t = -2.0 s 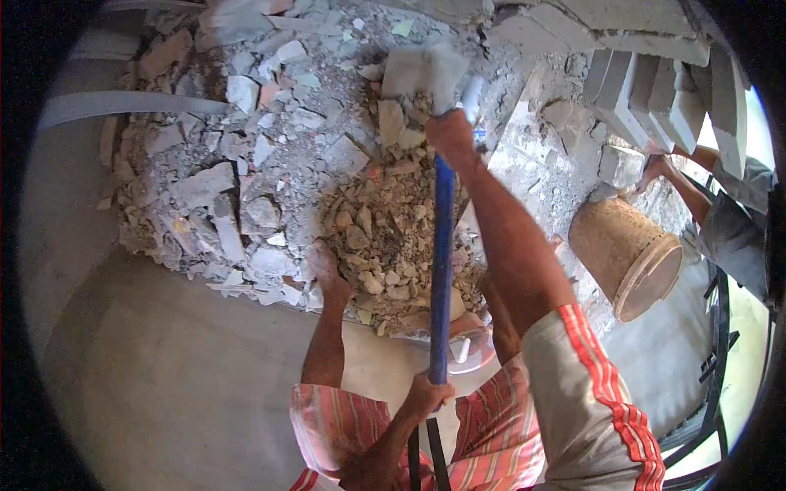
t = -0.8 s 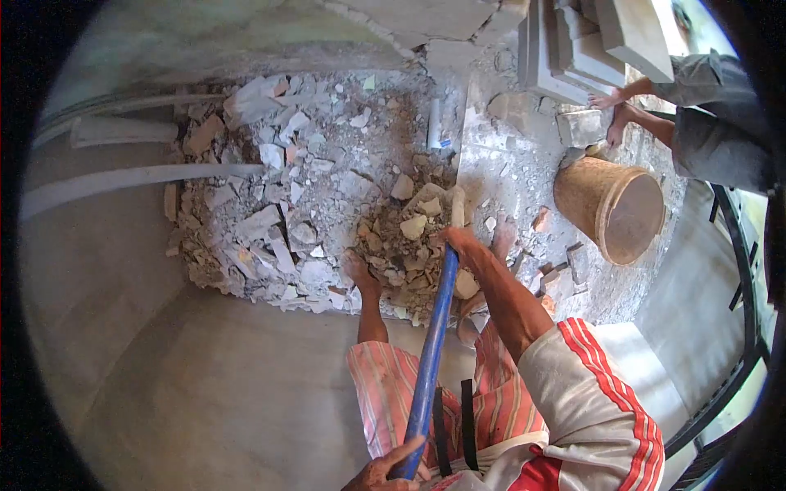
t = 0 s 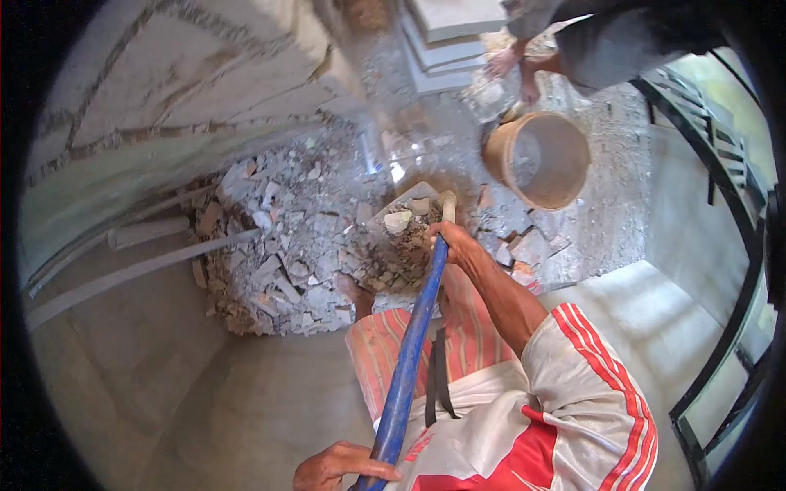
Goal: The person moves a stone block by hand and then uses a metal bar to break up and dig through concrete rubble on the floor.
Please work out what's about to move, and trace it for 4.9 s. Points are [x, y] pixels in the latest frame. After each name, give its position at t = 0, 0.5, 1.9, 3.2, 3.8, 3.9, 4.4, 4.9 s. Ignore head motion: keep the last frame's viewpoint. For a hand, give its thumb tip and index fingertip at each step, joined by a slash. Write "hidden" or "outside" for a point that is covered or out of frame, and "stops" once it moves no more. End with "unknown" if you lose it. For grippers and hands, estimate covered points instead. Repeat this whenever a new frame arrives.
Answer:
blue-handled hoe: [426, 298] [638, 300] [385, 290] [350, 263] [360, 270] [362, 278] [373, 298] [418, 304]
right hand: [429, 228]/[431, 231] [601, 194]/[601, 196] [386, 245]/[395, 245] [347, 233]/[352, 228] [357, 240]/[366, 239] [362, 253]/[370, 248] [387, 258]/[392, 259] [423, 234]/[427, 237]

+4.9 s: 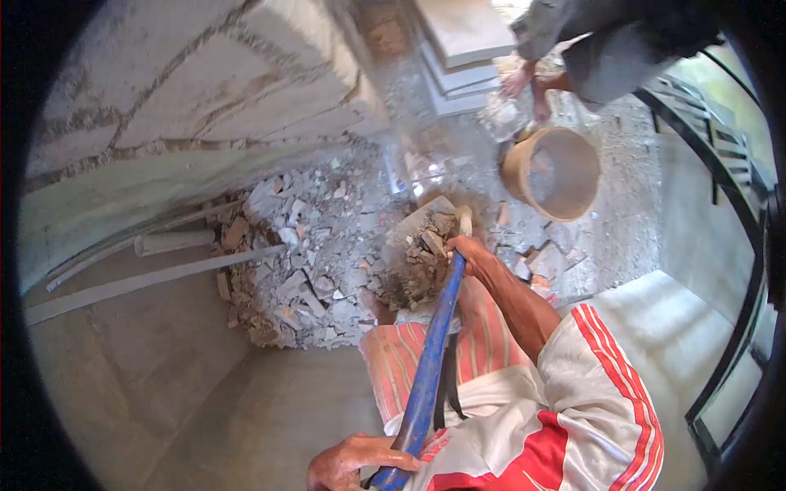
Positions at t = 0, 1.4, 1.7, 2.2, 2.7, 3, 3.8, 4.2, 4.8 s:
blue-handled hoe: [446, 304] [526, 275] [428, 291] [358, 249] [349, 255] [362, 281] [370, 294] [399, 305] [617, 315]
left hand: outside/[408, 463] [416, 366]/[414, 358] [381, 402]/[379, 396] [376, 341]/[375, 341] [375, 332]/[376, 333] [385, 366]/[385, 367] [344, 374]/[356, 361] [366, 431]/[391, 401] outside/[625, 490]
right hand: [447, 246]/[451, 249] [556, 226]/[566, 222] [433, 244]/[444, 242] [343, 215]/[348, 217] [338, 220]/[344, 219] [357, 248]/[364, 247] [384, 262]/[384, 261] [405, 261]/[407, 261] [582, 204]/[583, 204]

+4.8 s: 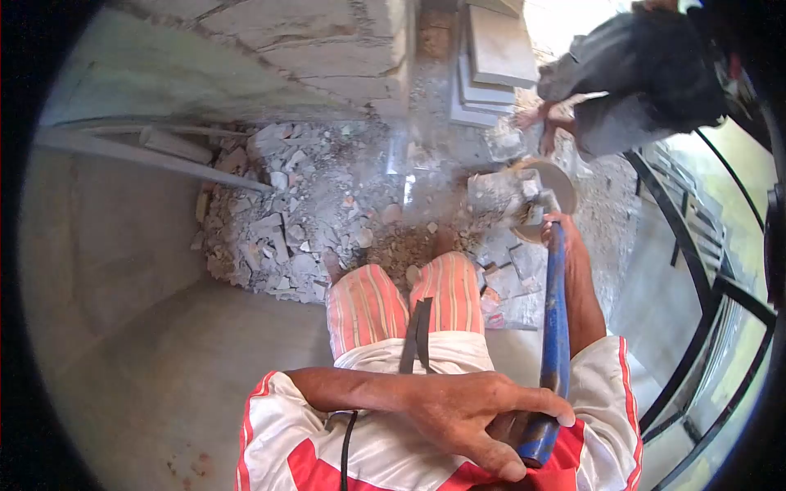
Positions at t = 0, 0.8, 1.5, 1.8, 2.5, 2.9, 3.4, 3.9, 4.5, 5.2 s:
blue-handled hoe: [555, 282] [493, 258] [363, 219] [362, 199] [350, 252] [350, 253] [347, 245] [350, 240] [334, 230] [362, 238]
left hand: [508, 477]/[562, 409] [371, 298]/[374, 291] [364, 315]/[362, 314] [394, 275]/[396, 277] [347, 325]/[346, 329] [347, 326]/[348, 330] [349, 309]/[347, 313] [345, 286]/[349, 291] [303, 302]/[319, 298] [264, 326]/[299, 320]
right hand: [547, 214]/[548, 215] [534, 230]/[536, 234] [361, 185]/[364, 186] [350, 173]/[354, 175] [355, 233]/[358, 233] [358, 233]/[359, 231] [351, 227]/[354, 223] [353, 217]/[355, 220] [348, 201]/[351, 204] [390, 217]/[393, 218]

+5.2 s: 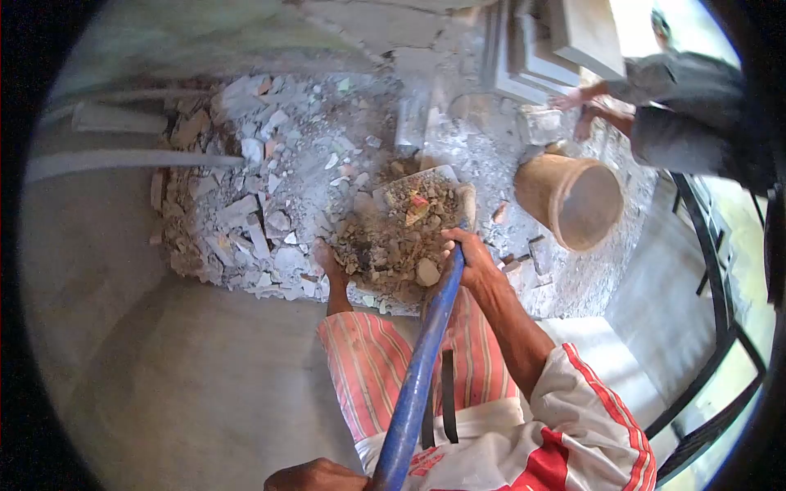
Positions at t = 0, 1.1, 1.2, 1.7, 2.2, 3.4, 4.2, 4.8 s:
blue-handled hoe: [442, 301] [579, 299] [570, 305] [413, 253] [356, 194] [368, 278] [641, 351] [607, 313]
left hand: outside/[391, 484] [409, 341]/[408, 330] [392, 355]/[391, 344] [369, 401]/[361, 392] [366, 294]/[360, 290] [373, 393]/[367, 357] unknown
right hand: [445, 232]/[449, 234] [609, 272]/[610, 277] [601, 276]/[603, 282] [417, 209]/[419, 210] [355, 163]/[360, 167] [365, 244]/[369, 248] [583, 254]/[584, 254] [616, 264]/[614, 267]

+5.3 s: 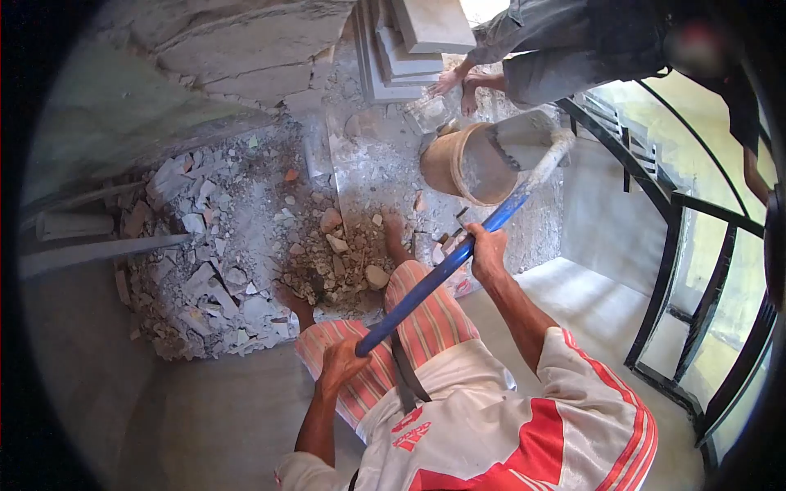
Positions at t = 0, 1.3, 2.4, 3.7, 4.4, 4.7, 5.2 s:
blue-handled hoe: [467, 249] [257, 254] [259, 237] [305, 299] [522, 276] [619, 259] [495, 234]
left hand: [365, 356]/[360, 345] [305, 332]/[302, 333] [308, 310]/[308, 314] [338, 399]/[321, 368] [617, 413]/[619, 348] [688, 391]/[682, 341] [416, 327]/[416, 306]
right hand: [468, 225]/[478, 228] [255, 239]/[253, 240] [251, 219]/[254, 218] [300, 275]/[301, 273] [446, 216]/[450, 212] [559, 194]/[562, 194] [497, 206]/[498, 209]

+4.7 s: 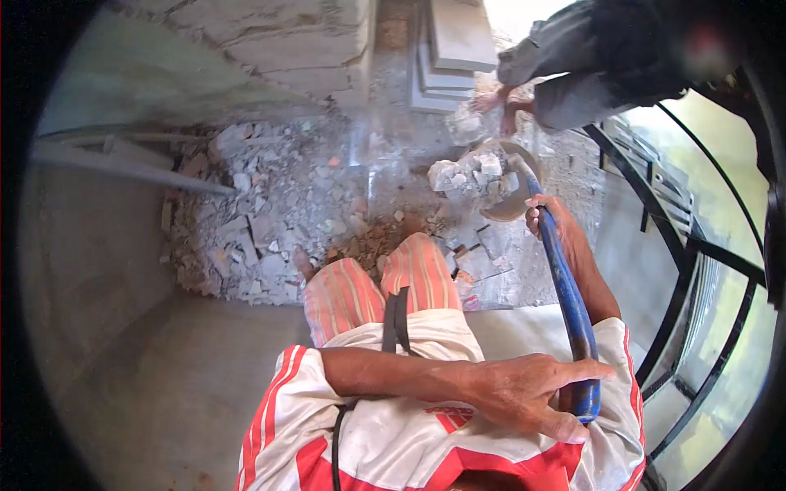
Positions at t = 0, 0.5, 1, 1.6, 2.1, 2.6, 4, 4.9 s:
blue-handled hoe: [555, 260] [470, 234] [424, 250] [288, 220] [280, 220] [293, 247] [364, 234] [461, 237]
left hand: [580, 437]/[607, 372] [372, 293]/[378, 275] [326, 335]/[331, 325] [299, 306]/[297, 302] [300, 285]/[299, 289] [310, 305]/[310, 308] [356, 345]/[398, 304] [362, 303]/[365, 290]
right hand: [529, 200]/[534, 202] [484, 212]/[485, 215] [447, 224]/[450, 226] [290, 199]/[290, 202] [278, 205]/[283, 207] [294, 236]/[301, 235] [366, 211]/[368, 210] [474, 217]/[476, 221]

